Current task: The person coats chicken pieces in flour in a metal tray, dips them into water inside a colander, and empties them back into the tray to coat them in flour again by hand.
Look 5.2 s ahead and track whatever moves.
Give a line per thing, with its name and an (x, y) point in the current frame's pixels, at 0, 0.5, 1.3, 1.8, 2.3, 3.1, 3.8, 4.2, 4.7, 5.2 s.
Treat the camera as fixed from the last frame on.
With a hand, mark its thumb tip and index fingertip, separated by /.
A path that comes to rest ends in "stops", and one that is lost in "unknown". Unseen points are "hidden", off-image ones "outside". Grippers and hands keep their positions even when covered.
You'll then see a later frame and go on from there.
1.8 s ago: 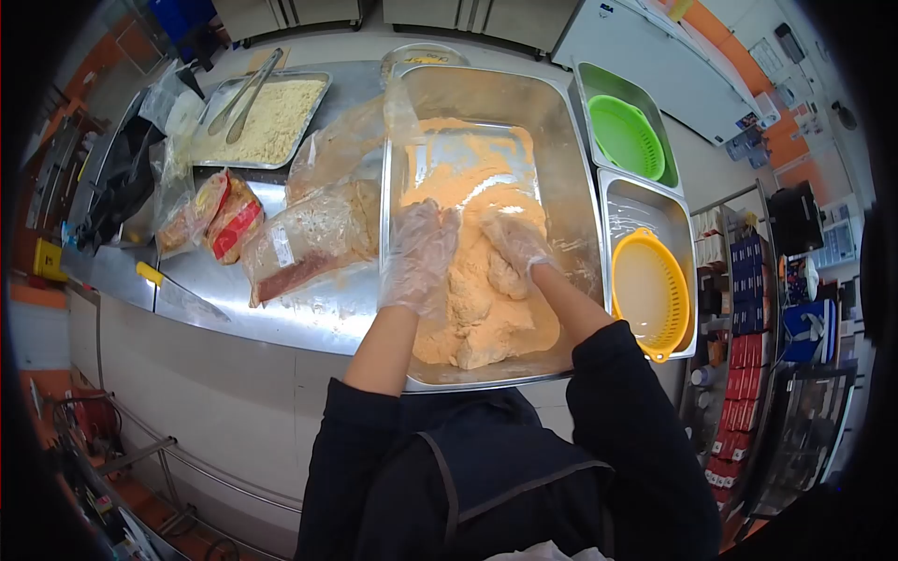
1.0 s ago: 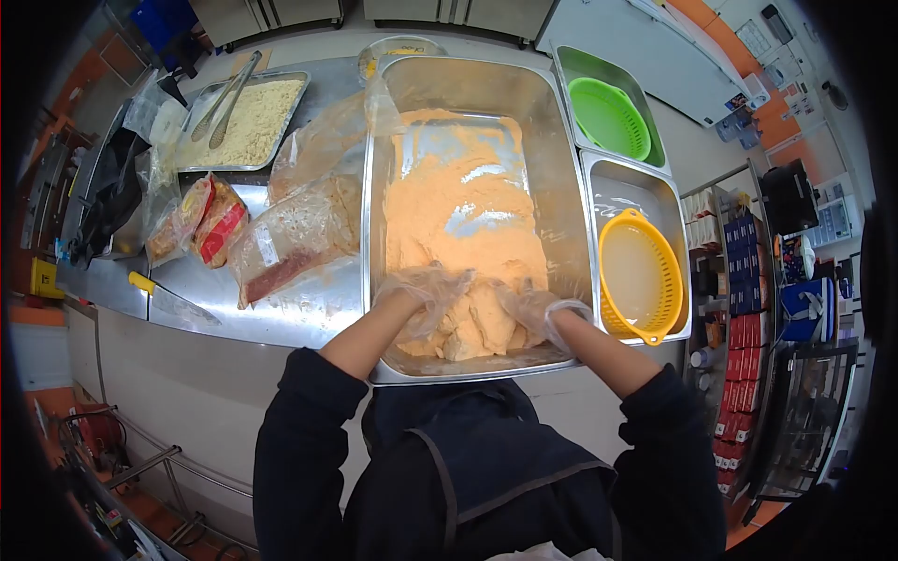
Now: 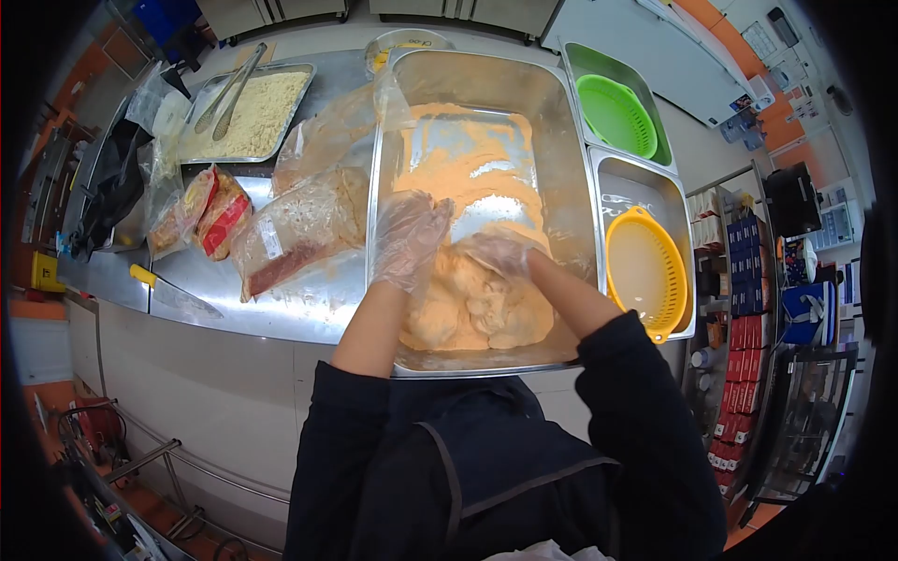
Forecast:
heap of chicken pieces: (477, 297) (486, 302) (474, 291) (487, 303) (487, 281) (498, 268) (485, 291) stops
left hand: (454, 199)/(428, 217) (477, 269)/(469, 274) (446, 211)/(422, 218) (466, 265)/(426, 257) (463, 196)/(465, 220) (464, 230)/(473, 222) (428, 186)/(417, 185) (457, 240)/(419, 241) (482, 254)/(483, 236) (454, 247)/(440, 224)
right hand: (472, 258)/(453, 251) (503, 275)/(514, 282) (460, 223)/(456, 220) (523, 288)/(533, 267) (512, 251)/(498, 234) (517, 250)/(509, 215) (448, 233)/(439, 231) (523, 258)/(533, 242) (519, 263)/(519, 234) (548, 260)/(545, 253)

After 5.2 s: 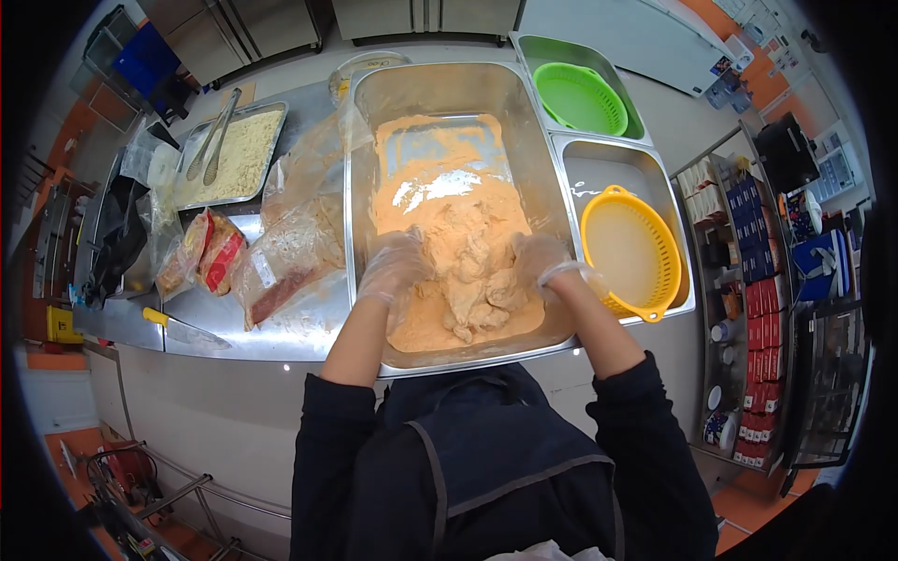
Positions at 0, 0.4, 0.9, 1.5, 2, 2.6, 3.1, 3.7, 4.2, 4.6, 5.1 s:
floured chicken piece: hidden (415, 282) (438, 232) (431, 216) (424, 199) (639, 250) hidden hidden hidden hidden hidden
floured chicken piece: hidden (503, 290) (527, 252) (536, 234) (547, 211) (663, 266) hidden hidden hidden hidden hidden
floured chicken piece: hidden hidden hidden hidden hidden hidden hidden hidden hidden (440, 265) (460, 241)
floured chicken piece: hidden hidden hidden hidden hidden hidden hidden hidden hidden (501, 258) (519, 262)
left hand: (427, 253)/(414, 234) (422, 265)/(422, 263) (422, 223)/(423, 219) (448, 199)/(443, 197) (425, 156)/(428, 142) (644, 217)/(647, 212) (624, 216)/(627, 204) (466, 247)/(464, 238) (463, 228)/(453, 226) (439, 271)/(433, 252) (466, 253)/(458, 225)
right hand: (525, 253)/(522, 247) (514, 278)/(511, 273) (550, 243)/(546, 234) (487, 182)/(488, 183) (595, 187)/(595, 178) (676, 247)/(684, 246) (689, 241)/(691, 225) (508, 250)/(507, 237) (520, 248)/(518, 247) (513, 262)/(509, 256) (528, 274)/(525, 255)

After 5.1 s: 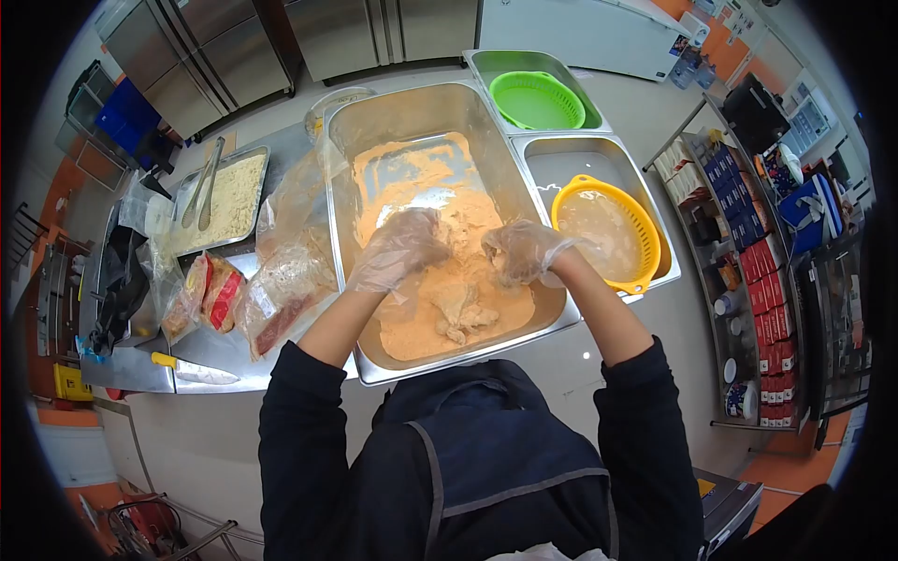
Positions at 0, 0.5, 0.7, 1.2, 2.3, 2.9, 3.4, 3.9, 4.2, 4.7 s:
floured chicken piece: (438, 245) (460, 227) (470, 219) (500, 195) hidden hidden hidden hidden hidden hidden
floured chicken piece: (497, 258) (533, 240) (550, 231) (603, 203) hidden hidden hidden hidden hidden hidden
floured chicken piece: hidden hidden hidden hidden hidden (455, 296) (441, 308) (429, 329) (430, 325) (386, 313)
floured chicken piece: hidden hidden hidden hidden hidden (455, 236) (488, 256) (496, 264) (477, 268) (509, 302)
left hand: (443, 255)/(434, 232) (441, 215)/(437, 213) (436, 215)/(432, 213) (505, 142)/(495, 136) (508, 185)/(500, 164) (452, 299)/(453, 283) (431, 306)/(433, 300) (421, 319)/(420, 316) (421, 318)/(418, 313) (395, 296)/(395, 291)
right hand: (507, 267)/(501, 251) (483, 206)/(483, 203) (474, 203)/(478, 200) (607, 184)/(626, 190) (615, 203)/(615, 195) (455, 243)/(445, 219) (492, 256)/(494, 243) (498, 257)/(495, 245) (482, 261)/(484, 259) (509, 289)/(504, 283)

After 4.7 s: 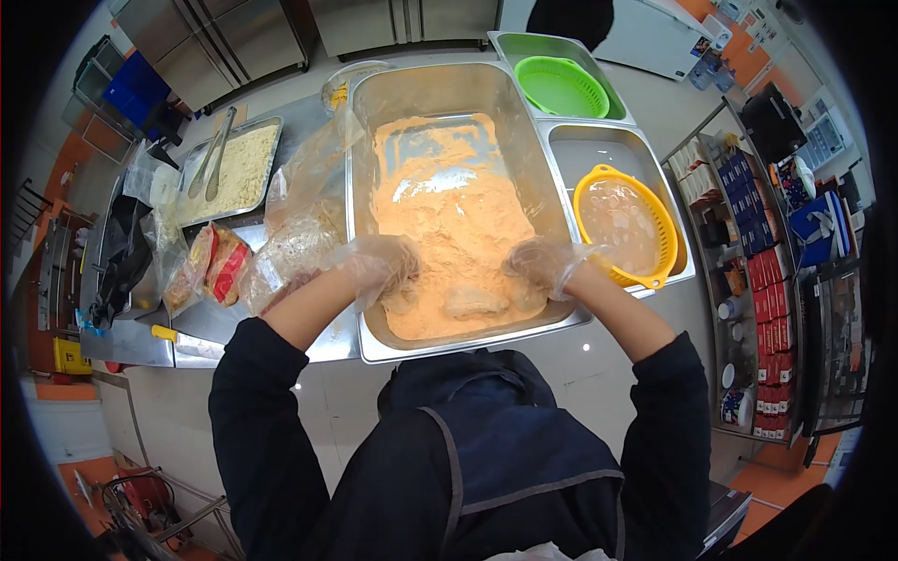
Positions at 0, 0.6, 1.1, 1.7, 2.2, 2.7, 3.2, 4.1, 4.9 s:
floured chicken piece: (400, 292) (411, 244) (426, 187) (601, 179) (602, 232) hidden hidden hidden hidden
floured chicken piece: (525, 288) (495, 239) (570, 196) (627, 249) hidden hidden hidden hidden hidden
floured chicken piece: (474, 302) (474, 302) (474, 302) (474, 302) (474, 302) (474, 302) (470, 289) (516, 204) hidden
left hand: (411, 275)/(410, 269) (456, 223)/(447, 214) (428, 150)/(418, 142) (606, 140)/(601, 136) (630, 188)/(625, 185) (531, 220)/(529, 189) (448, 217)/(436, 206) (430, 181)/(425, 176) (572, 185)/(563, 168)
right hand: (527, 274)/(522, 268) (500, 209)/(496, 196) (608, 171)/(616, 170) (674, 233)/(681, 231) (714, 268)/(717, 284) (591, 246)/(591, 238) (499, 278)/(496, 273) (560, 181)/(564, 173) (685, 208)/(689, 207)

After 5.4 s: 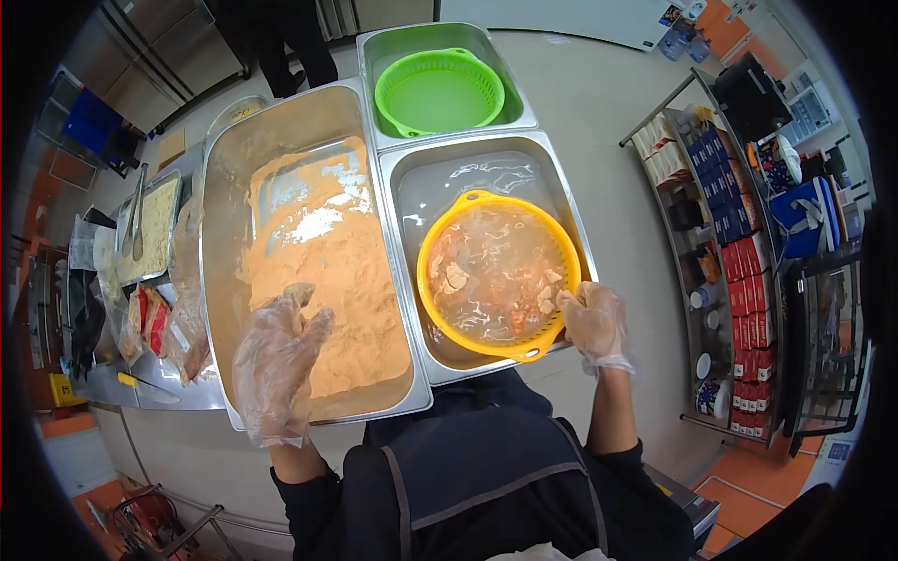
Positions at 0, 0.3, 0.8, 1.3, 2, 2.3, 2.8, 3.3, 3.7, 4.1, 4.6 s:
yellow plastic colander: (498, 276) (498, 276) (495, 262) (489, 248) (488, 259) (500, 240) (478, 254) (495, 249) (497, 220) (474, 247) (307, 283)
heap of chicken pieces: (495, 280) (495, 280) (491, 262) (481, 249) (487, 259) (498, 242) (484, 249) (503, 250) (506, 225) (493, 247) (372, 239)
left hand: (325, 316)/(301, 293) (301, 316)/(281, 298) (283, 325)/(264, 305) (283, 326)/(261, 303) (261, 315)/(246, 300) (242, 315)/(232, 301) (231, 316)/(228, 304) (224, 298)/(221, 284) (226, 305)/(224, 291) (217, 312)/(213, 295) (200, 294)/(199, 282)
right hand: (565, 295)/(573, 307) (568, 282)/(578, 283) (551, 282)/(565, 266) (556, 278)/(569, 252) (590, 259)/(590, 205) (636, 239)/(638, 165) (610, 242)/(617, 166) (602, 231)/(602, 173) (619, 208)/(630, 146) (584, 224)/(578, 171) (400, 226)/(390, 163)

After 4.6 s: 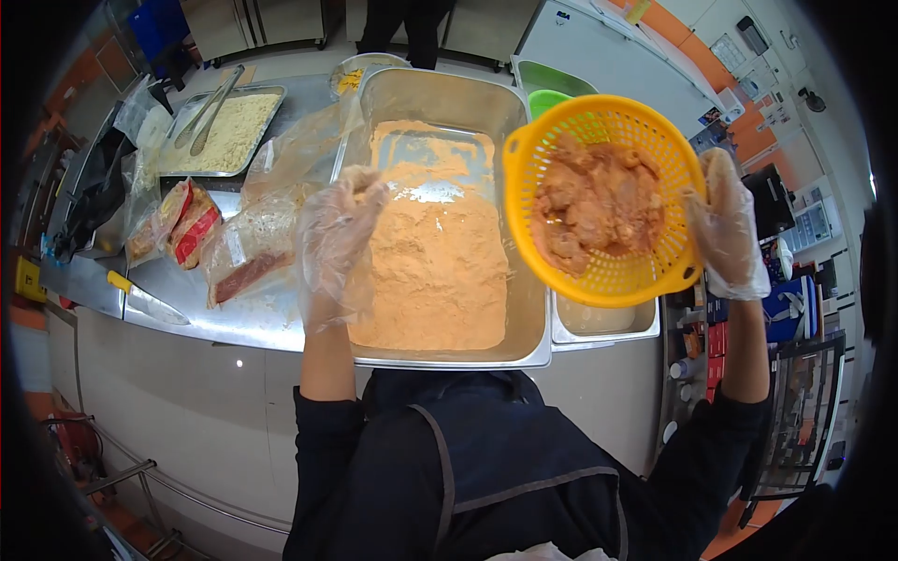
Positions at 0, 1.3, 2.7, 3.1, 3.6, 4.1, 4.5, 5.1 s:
yellow plastic colander: (605, 201) (465, 233) (594, 233) stops
heap of chicken pieces: (596, 201) (432, 302) (432, 293) (432, 293) (432, 293) (432, 293) (439, 306) (447, 296)
left hand: (380, 185)/(367, 176) (321, 188)/(320, 176) (293, 154)/(321, 134) (269, 162)/(297, 137) (292, 149)/(329, 129) (270, 152)/(310, 123) (299, 148)/(336, 131) (408, 175)/(418, 168)
right hand: (689, 189)/(691, 163) (487, 267)/(484, 269) (600, 154)/(587, 137) (382, 194)/(381, 183) (402, 208)/(393, 230) (355, 258)/(347, 259) (371, 304)/(352, 302) (468, 225)/(474, 219)

